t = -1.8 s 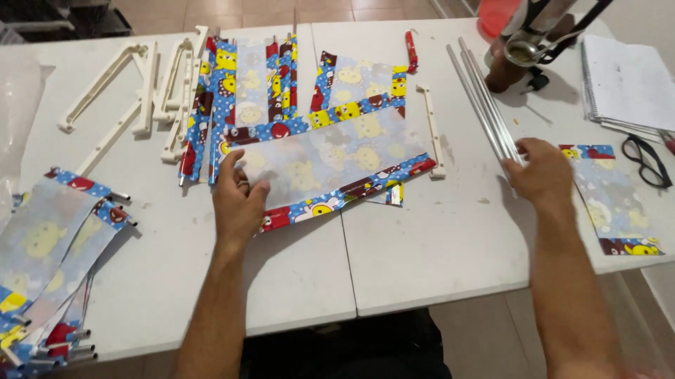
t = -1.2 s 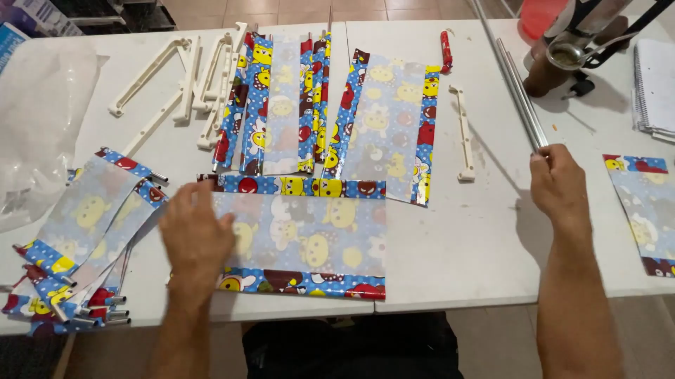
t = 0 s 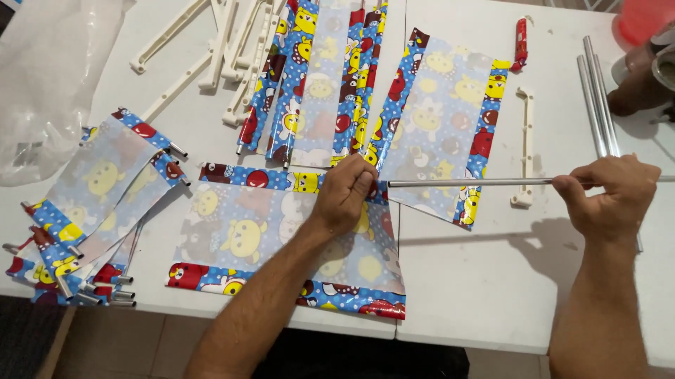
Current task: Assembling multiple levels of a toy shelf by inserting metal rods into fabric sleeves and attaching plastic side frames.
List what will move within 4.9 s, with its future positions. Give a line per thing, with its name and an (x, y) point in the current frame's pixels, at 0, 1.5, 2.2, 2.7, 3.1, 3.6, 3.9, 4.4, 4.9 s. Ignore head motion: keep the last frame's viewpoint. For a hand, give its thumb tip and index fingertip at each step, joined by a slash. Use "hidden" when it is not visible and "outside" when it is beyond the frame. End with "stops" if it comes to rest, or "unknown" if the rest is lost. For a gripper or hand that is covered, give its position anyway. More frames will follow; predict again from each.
long cartoon-print fabric panel: (287, 240) (288, 244) (346, 232) (355, 207) (325, 178) (333, 180) (316, 162) (306, 153) (305, 158)
metal rod: (527, 182) (518, 193) (518, 178) (379, 163) (338, 124) (346, 131) hidden hidden hidden
metal rod: (599, 142) (599, 142) (599, 142) (599, 142) (599, 142) (590, 157) (540, 125) (524, 186) (533, 214)
left hand: (372, 170)/(374, 181) (405, 195)/(399, 191) (464, 169)/(459, 174) (491, 181)/(499, 165) (432, 140)/(450, 138) (406, 268)/(410, 245) (384, 215)/(385, 213) (360, 191)/(359, 188) (381, 216)/(379, 215)
right hand: (554, 179)/(570, 188) (545, 184)/(576, 191) (573, 160)/(553, 164) (498, 190)/(512, 142) (593, 184)/(612, 175) (600, 180)/(607, 188) (603, 172)/(598, 163) (548, 187)/(559, 186) (546, 213)/(553, 217)

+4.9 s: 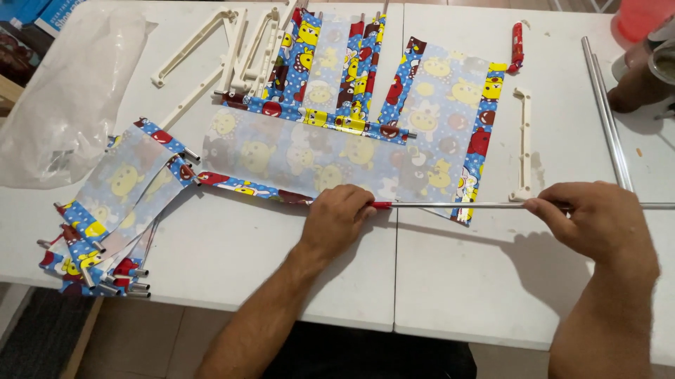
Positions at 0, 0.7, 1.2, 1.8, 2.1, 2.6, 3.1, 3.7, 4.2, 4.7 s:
long cartoon-print fabric panel: (298, 154) (332, 181) (356, 176) (388, 162) (328, 109) (338, 62) (336, 87) stops
long cartoon-print fabric panel: (443, 126) (443, 126) (443, 126) (443, 126) (443, 126) (443, 126) (467, 158) (389, 238) (314, 245) (303, 239)
metal rod: (522, 205) (476, 203) (369, 212) hidden hidden hidden hidden hidden hidden hidden
metal rod: (610, 126) (610, 126) (610, 126) (610, 126) (610, 126) (610, 126) (615, 121) (618, 109) (546, 87) (533, 180)
red snack wrapper: (517, 46) (517, 46) (517, 46) (517, 46) (517, 46) (517, 46) (530, 53) (522, 56) stops
left hand: (371, 208)/(369, 207) (423, 209)/(422, 214) (430, 223)/(427, 213) (368, 210)/(356, 210) (321, 153)/(323, 137) (378, 95)/(369, 69) (482, 275)/(491, 231) (343, 292)/(351, 261) (401, 207)/(403, 186) (366, 170)/(371, 177)
right hand: (533, 204)/(542, 208) (527, 184)/(516, 190) (468, 220)/(462, 211) (512, 179)/(539, 142) (488, 190)/(509, 153) (476, 197)/(489, 165) (610, 182)/(628, 175) (646, 187)/(638, 179) (572, 160)/(570, 145) (565, 177)/(573, 193)

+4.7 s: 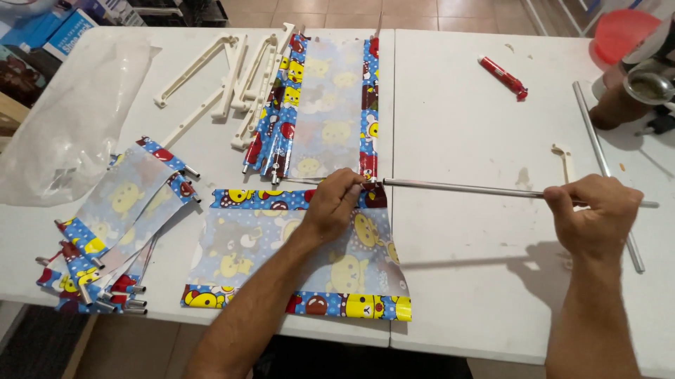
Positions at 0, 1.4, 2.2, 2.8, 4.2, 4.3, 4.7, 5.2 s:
long cartoon-print fabric panel: (297, 253) (295, 252) (342, 257) (359, 231) (333, 156) stops
metal rod: (519, 193) (506, 198) (464, 214) (373, 181) hidden hidden hidden hidden
metal rod: (605, 171) (605, 171) (605, 171) (605, 171) (548, 192) (540, 192) (537, 194) (537, 209)
left hand: (358, 185)/(363, 192) (359, 195)/(362, 202) (445, 209)/(441, 207) (462, 185)/(468, 184) (368, 187)/(364, 191) (370, 188)/(365, 191) (372, 192)/(369, 196) (385, 211)/(386, 212)
right hand: (548, 190)/(558, 204) (539, 196)/(565, 200) (458, 210)/(469, 195) (480, 192)/(477, 160) (569, 185)/(578, 198) (563, 186)/(573, 201) (555, 188)/(569, 202) (534, 198)/(556, 211)

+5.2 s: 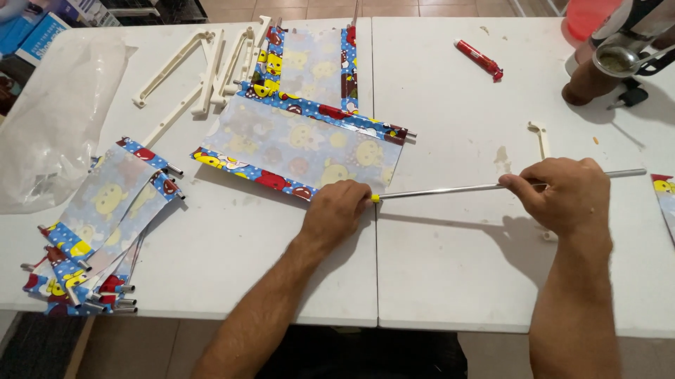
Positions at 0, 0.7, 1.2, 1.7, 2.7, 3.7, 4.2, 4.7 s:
long cartoon-print fabric panel: (302, 143) (291, 151) (291, 161) (312, 186) (364, 208) (303, 108) (285, 100) (305, 98)
metal rod: (506, 185) (451, 192) (417, 207) (438, 199) hidden hidden hidden hidden
stack of fabric panels with rods: (263, 61) (263, 61) (263, 61) (263, 61) (263, 61) (225, 101) (223, 105) (259, 95)
left hand: (363, 197)/(364, 198) (350, 198)/(350, 187) (378, 206)/(378, 210) (394, 208)/(396, 212) (336, 204)/(326, 188) (269, 157)/(257, 144) (271, 162)/(261, 145) (274, 160)/(262, 143)
right hand: (505, 175)/(526, 187) (456, 193)/(470, 203) (428, 214)/(434, 216) (457, 189)/(461, 187) (478, 186)/(462, 175) (347, 121)/(376, 102) (302, 120)/(326, 109) (337, 110)/(354, 96)

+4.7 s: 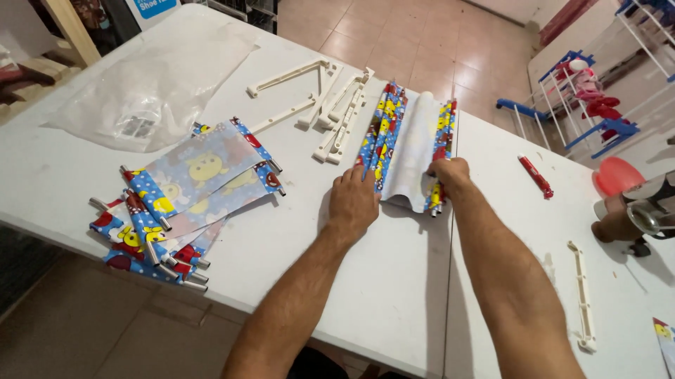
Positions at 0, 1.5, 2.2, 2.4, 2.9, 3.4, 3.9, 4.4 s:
long cartoon-print fabric panel: (413, 153) (459, 161) (454, 147) (496, 154) (415, 277) (405, 297) (409, 287) (433, 290)
white plastic side frame: hidden (348, 119) (348, 119) (348, 119) (348, 119) (348, 119) (351, 120) (509, 294)
stack of fabric panels with rods: (380, 135) (413, 138) stops
left hand: (377, 194)/(371, 176) (400, 211)/(408, 186) (421, 216)/(412, 195) (424, 208)/(411, 202) (346, 247)/(324, 216) (331, 218)/(322, 200) (354, 163)/(341, 154) (435, 330)/(428, 328)
right hand: (428, 172)/(442, 166) (485, 186)/(500, 178) (486, 171)/(489, 167) (517, 173)/(525, 166) (471, 335)/(474, 335) outside/(480, 355) (467, 371)/(479, 350) (528, 367)/(513, 323)

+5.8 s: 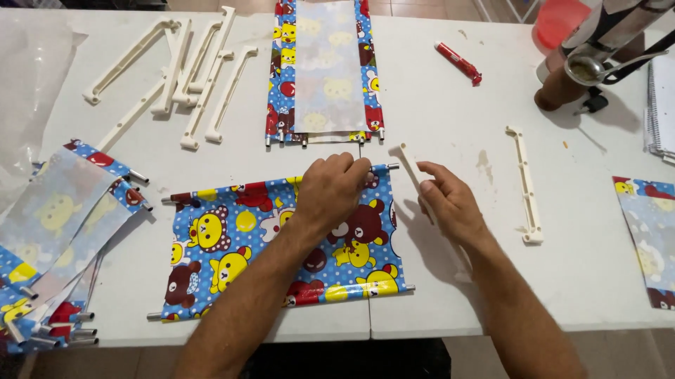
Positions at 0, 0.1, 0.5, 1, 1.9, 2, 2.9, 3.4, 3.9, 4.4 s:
white plastic side frame: (430, 211) (427, 220) (431, 231) (430, 234) (415, 243) (413, 243) (407, 220) stops
left hand: (369, 172)/(363, 176) (368, 173)/(363, 177) (372, 176)/(367, 178) (376, 181)/(369, 181) (372, 183)/(368, 185) (372, 182)/(368, 184) (409, 283)/(409, 277) (412, 277)/(406, 277) (416, 280)/(409, 276) (411, 277)/(406, 275)
right hand: (426, 183)/(414, 170) (422, 189)/(413, 159) (418, 193)/(409, 161) (420, 192)/(409, 157) (410, 201)/(408, 161) (407, 201)/(406, 160) (410, 243)/(421, 214) (425, 297)/(426, 266) (425, 292)/(429, 274) (418, 293)/(426, 276)

